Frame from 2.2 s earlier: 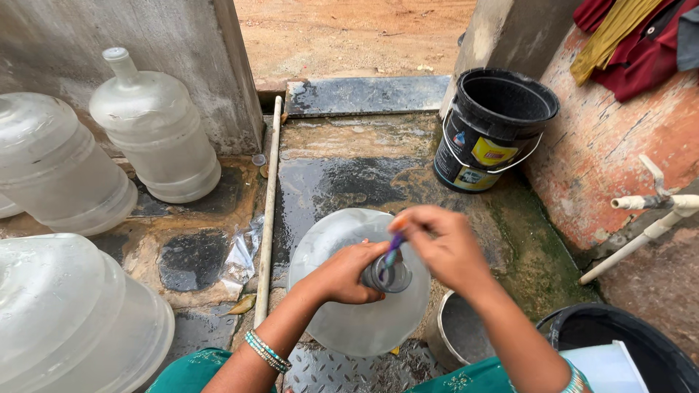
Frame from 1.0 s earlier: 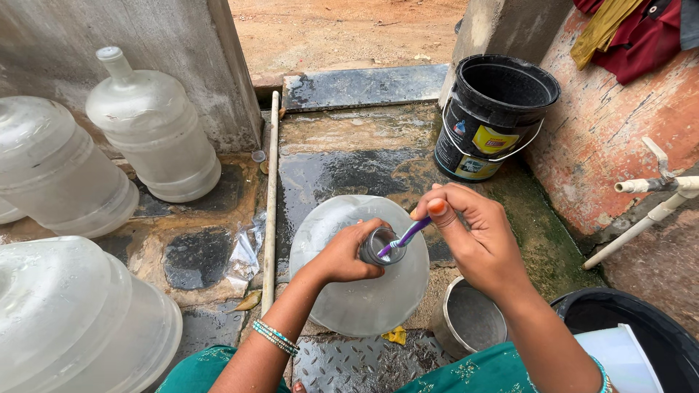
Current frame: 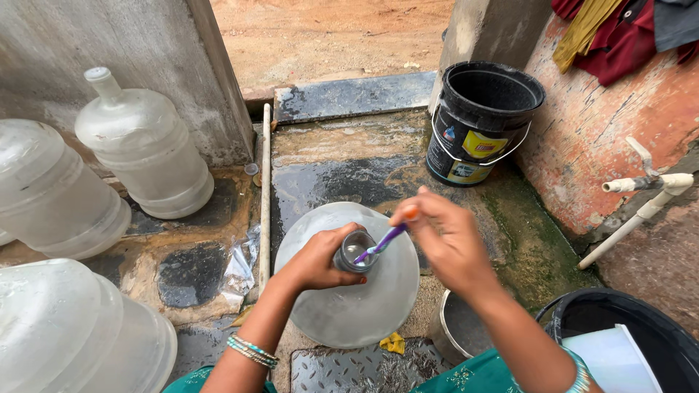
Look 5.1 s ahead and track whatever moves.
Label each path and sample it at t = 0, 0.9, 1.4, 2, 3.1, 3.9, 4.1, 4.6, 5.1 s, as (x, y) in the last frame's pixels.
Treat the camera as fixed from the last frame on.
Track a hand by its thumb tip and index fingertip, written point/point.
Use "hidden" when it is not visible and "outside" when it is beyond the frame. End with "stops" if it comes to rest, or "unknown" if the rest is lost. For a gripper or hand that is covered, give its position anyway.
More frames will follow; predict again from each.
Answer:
purple toothbrush: (388, 238) (362, 259) (373, 242) (382, 242) (382, 244) (409, 236) (383, 249) (392, 236) (400, 235)
large translucent water jug: (346, 274) (349, 274) (355, 268) (357, 269) (354, 274) (358, 273) (360, 273) (364, 266) (367, 267)
left hand: (361, 280)/(364, 233) (358, 288)/(374, 240) (385, 268)/(372, 224) (376, 282)/(390, 232) (381, 282)/(387, 230) (383, 278)/(381, 228) (383, 282)/(385, 232) (387, 273)/(389, 231) (386, 273)/(390, 234)
right hand: (405, 212)/(395, 224) (358, 239)/(357, 244) (374, 218)/(372, 227) (383, 219)/(380, 224) (384, 218)/(381, 227) (433, 208)/(422, 219) (390, 226)/(386, 232) (404, 215)/(397, 222) (417, 212)/(409, 221)

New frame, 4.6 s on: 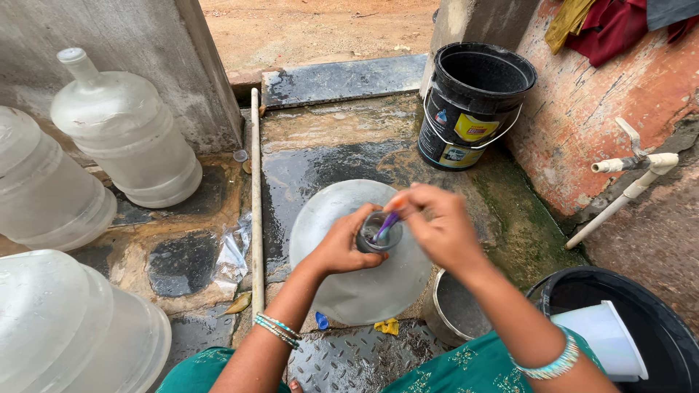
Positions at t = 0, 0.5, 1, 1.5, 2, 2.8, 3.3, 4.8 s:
purple toothbrush: (389, 222) (398, 220) (406, 217) (406, 224) (418, 217) (378, 234) (391, 222) (400, 224)
left hand: (383, 259)/(384, 217) (382, 260)/(386, 221) (395, 253)/(380, 205) (377, 269)/(387, 223) (378, 264)/(385, 220) (381, 263)/(388, 220) (391, 257)/(382, 208) (374, 261)/(386, 220)
right hand: (402, 200)/(394, 208) (415, 196)/(406, 206) (429, 191)/(418, 201) (427, 196)/(414, 208) (440, 187)/(426, 200) (383, 210)/(378, 218) (410, 196)/(401, 209) (418, 197)/(407, 210)

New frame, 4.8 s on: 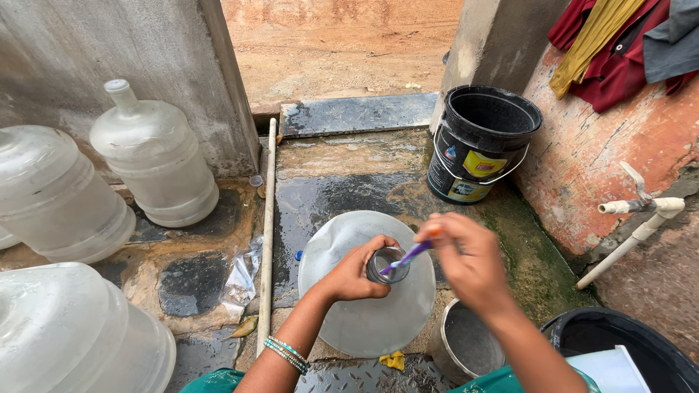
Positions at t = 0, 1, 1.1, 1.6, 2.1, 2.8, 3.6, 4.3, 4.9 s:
purple toothbrush: (411, 254) (393, 259) (396, 258) (396, 262) (396, 261) (393, 268) (424, 263) (411, 272) (410, 269)
right hand: (428, 230)/(418, 242) (396, 236)/(393, 246) (401, 233)/(396, 243) (401, 241)/(397, 247) (401, 243)/(398, 251) (393, 247)/(395, 260) (449, 238)/(441, 260) (430, 248)/(425, 263) (429, 248)/(426, 263)

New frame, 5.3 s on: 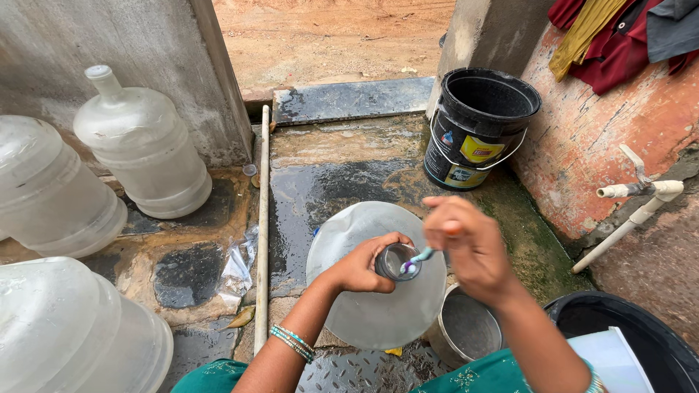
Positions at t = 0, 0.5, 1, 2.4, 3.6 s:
purple toothbrush: (423, 255) (413, 256) (391, 252) hidden hidden
large translucent water jug: (376, 275) (375, 275) (376, 274) (360, 285) (353, 285)
left hand: (390, 286)/(406, 255) (389, 287)/(410, 251) (404, 278)/(401, 236) (372, 293)/(387, 257) (366, 292)/(381, 262)
right hand: (441, 227)/(432, 241) (425, 230)/(424, 237) (386, 245)/(397, 247) (372, 256)/(381, 258) (363, 255)/(377, 257)

